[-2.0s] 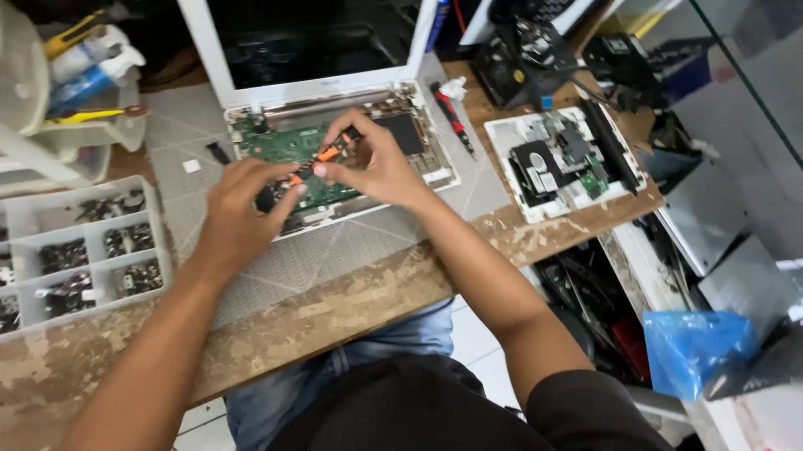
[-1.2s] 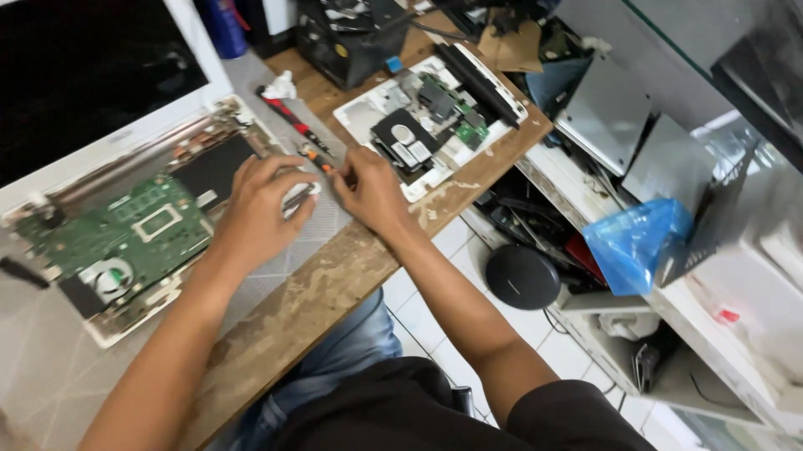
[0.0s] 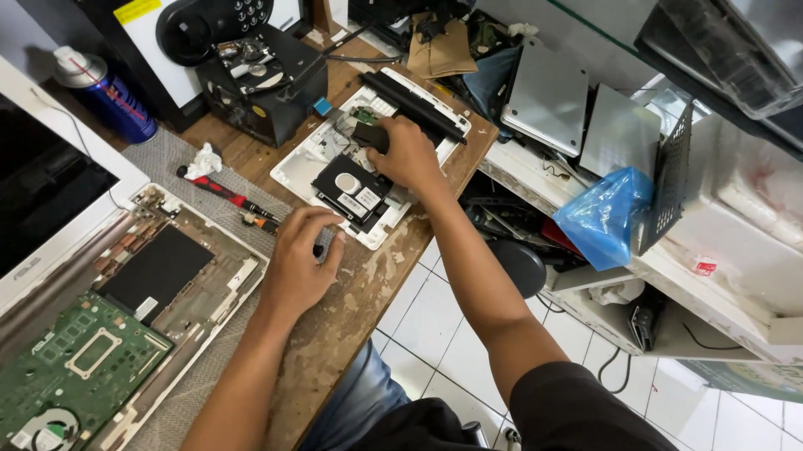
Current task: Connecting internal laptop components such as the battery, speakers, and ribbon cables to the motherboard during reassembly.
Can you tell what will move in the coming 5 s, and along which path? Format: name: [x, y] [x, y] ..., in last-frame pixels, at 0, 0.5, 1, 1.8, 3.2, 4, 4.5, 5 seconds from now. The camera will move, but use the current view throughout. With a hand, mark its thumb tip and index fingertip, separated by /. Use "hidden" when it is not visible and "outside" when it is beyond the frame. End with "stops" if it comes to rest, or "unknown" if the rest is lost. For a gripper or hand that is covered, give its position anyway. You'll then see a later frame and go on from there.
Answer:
long black speaker module: [366, 132] [367, 133] [311, 135] outside outside outside outside outside
short black speaker module: [376, 140] [375, 141] [331, 145] outside [107, 300] [99, 311] [101, 311] [110, 330]
left hand: [340, 235]/[344, 222] [337, 234]/[341, 227] [291, 228]/[272, 206] outside outside outside outside outside
right hand: [368, 153]/[376, 128] [371, 157]/[375, 136] [311, 163]/[327, 146] outside [70, 320]/[73, 321] [60, 335]/[61, 334] [59, 338]/[64, 336] [54, 330]/[69, 348]

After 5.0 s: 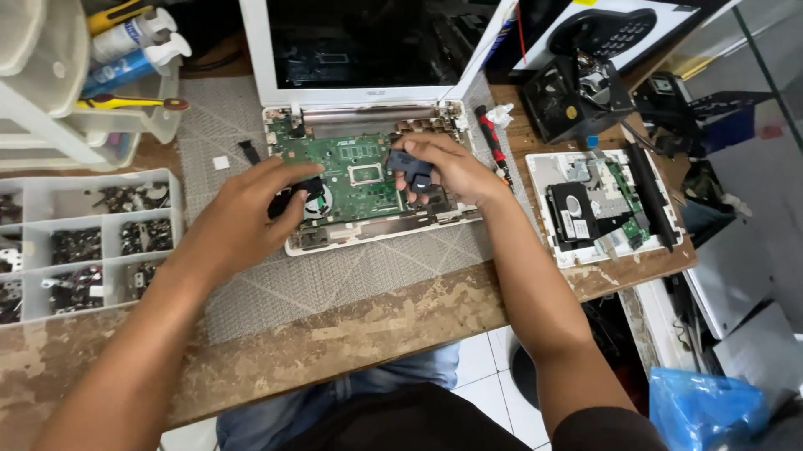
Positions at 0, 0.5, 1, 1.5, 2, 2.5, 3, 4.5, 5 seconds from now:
long black speaker module: [296, 194] [326, 222] [334, 228] [334, 227] [336, 227] [335, 226] [329, 230] stops
short black speaker module: [412, 169] [437, 198] [434, 206] [435, 206] [434, 205] [436, 206] [434, 206] [382, 213] [381, 215]
left hand: [305, 197]/[322, 170] [333, 241]/[348, 211] [327, 233]/[339, 219] [332, 229]/[339, 218] [333, 228]/[339, 215] [337, 238]/[342, 214] [334, 251]/[342, 219] [290, 239]/[299, 227] [291, 239]/[299, 231]
right hand: [407, 143]/[391, 159] [416, 188]/[411, 186] [424, 202]/[423, 192] [426, 210]/[426, 185] [434, 205]/[436, 176] [437, 207]/[431, 176] [436, 212]/[433, 192] [360, 224]/[344, 218] [360, 224]/[349, 221]

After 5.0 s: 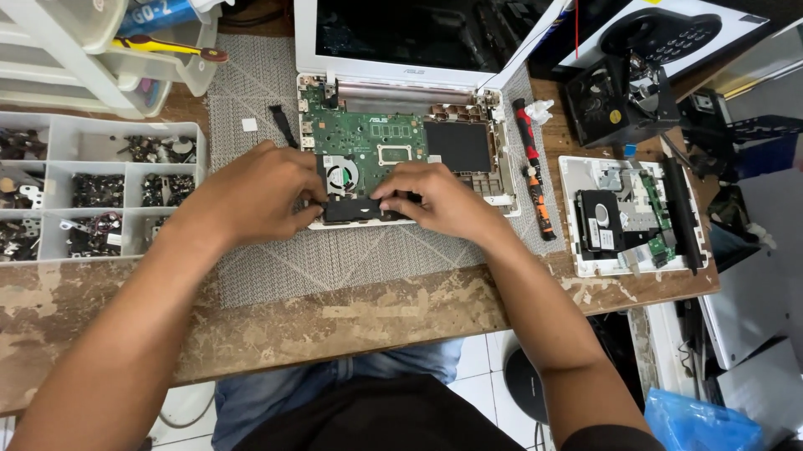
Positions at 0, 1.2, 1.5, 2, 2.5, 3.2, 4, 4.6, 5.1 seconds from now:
short black speaker module: [408, 200] [405, 200] [405, 200] [405, 194] [443, 166] [435, 195] [423, 201] [418, 194] [418, 189]
left hand: [314, 213]/[322, 206] [321, 216]/[326, 202] [320, 217]/[323, 206] [344, 221]/[353, 217] [346, 224]/[350, 219] [370, 219]/[371, 214] [372, 215]/[375, 215] [367, 215]/[368, 218] [364, 215]/[369, 218]
right hand: [385, 207]/[374, 202] [383, 208]/[369, 199] [382, 206]/[367, 198] [379, 208]/[373, 193] [411, 164]/[407, 158] [411, 211]/[401, 206] [409, 203]/[393, 209] [395, 204]/[393, 203] [396, 204]/[392, 190]

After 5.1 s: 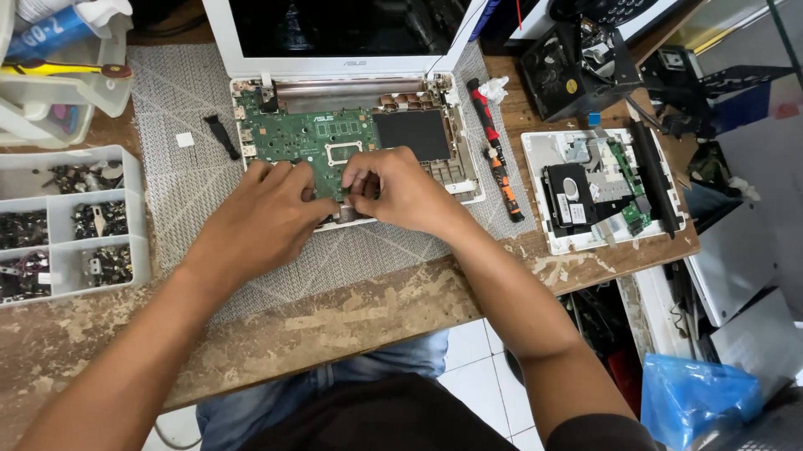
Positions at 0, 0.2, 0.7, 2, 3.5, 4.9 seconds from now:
left hand: [318, 219]/[324, 221] [318, 218]/[323, 220] [320, 216]/[326, 215] [323, 218]/[323, 218] [328, 216]/[328, 212] [321, 214]/[339, 210]
right hand: [349, 203]/[342, 190] [349, 203]/[340, 191] [345, 200]/[339, 190] [356, 203]/[346, 196] [347, 197]/[338, 192] [368, 206]/[358, 198]

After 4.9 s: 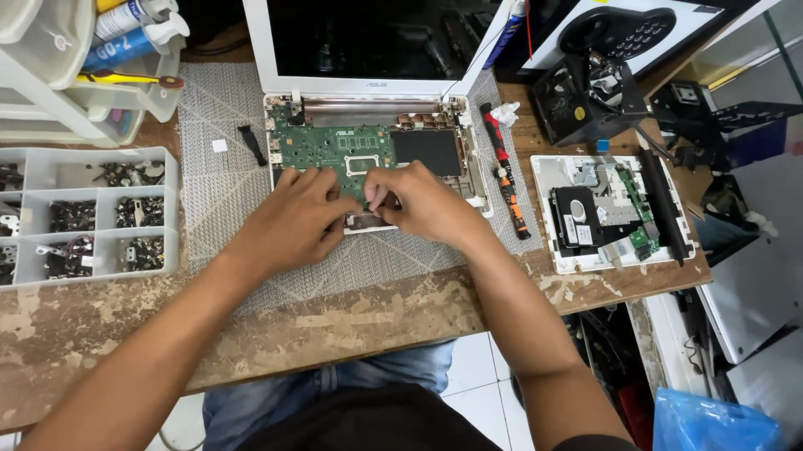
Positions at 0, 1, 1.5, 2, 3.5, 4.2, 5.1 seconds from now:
short black speaker module: [390, 202] [410, 199] [409, 199] [407, 195] [416, 194] stops
left hand: [337, 220]/[353, 218] [340, 230]/[366, 221] [343, 231]/[373, 227] [342, 230]/[371, 222] [345, 229]/[378, 219] [342, 231]/[373, 227] [341, 231]/[368, 225]
right hand: [381, 216]/[371, 207] [405, 214]/[389, 202] [406, 214]/[391, 199] [405, 211]/[390, 190] [408, 216]/[396, 198] stops

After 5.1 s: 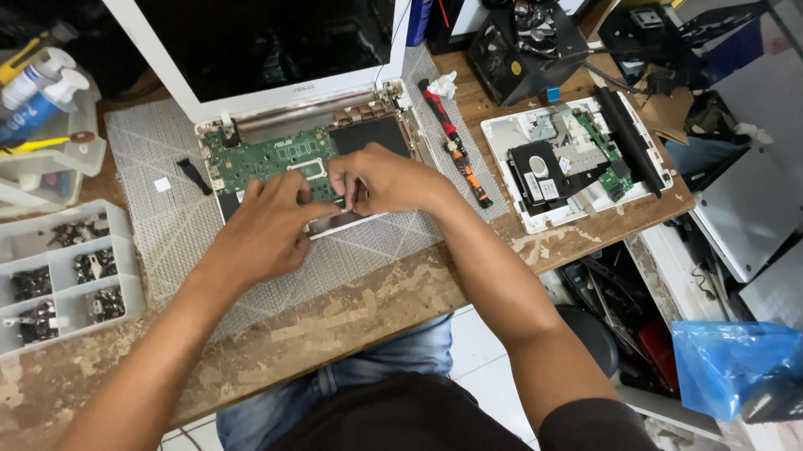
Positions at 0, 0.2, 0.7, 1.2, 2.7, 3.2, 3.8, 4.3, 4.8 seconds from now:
right hand: [358, 209]/[342, 199] [358, 210]/[340, 199] [360, 208]/[339, 201] [357, 209]/[336, 201] [354, 209]/[314, 174] [354, 204]/[317, 160] [352, 208]/[320, 176] [357, 208]/[322, 164] [355, 207]/[325, 171]

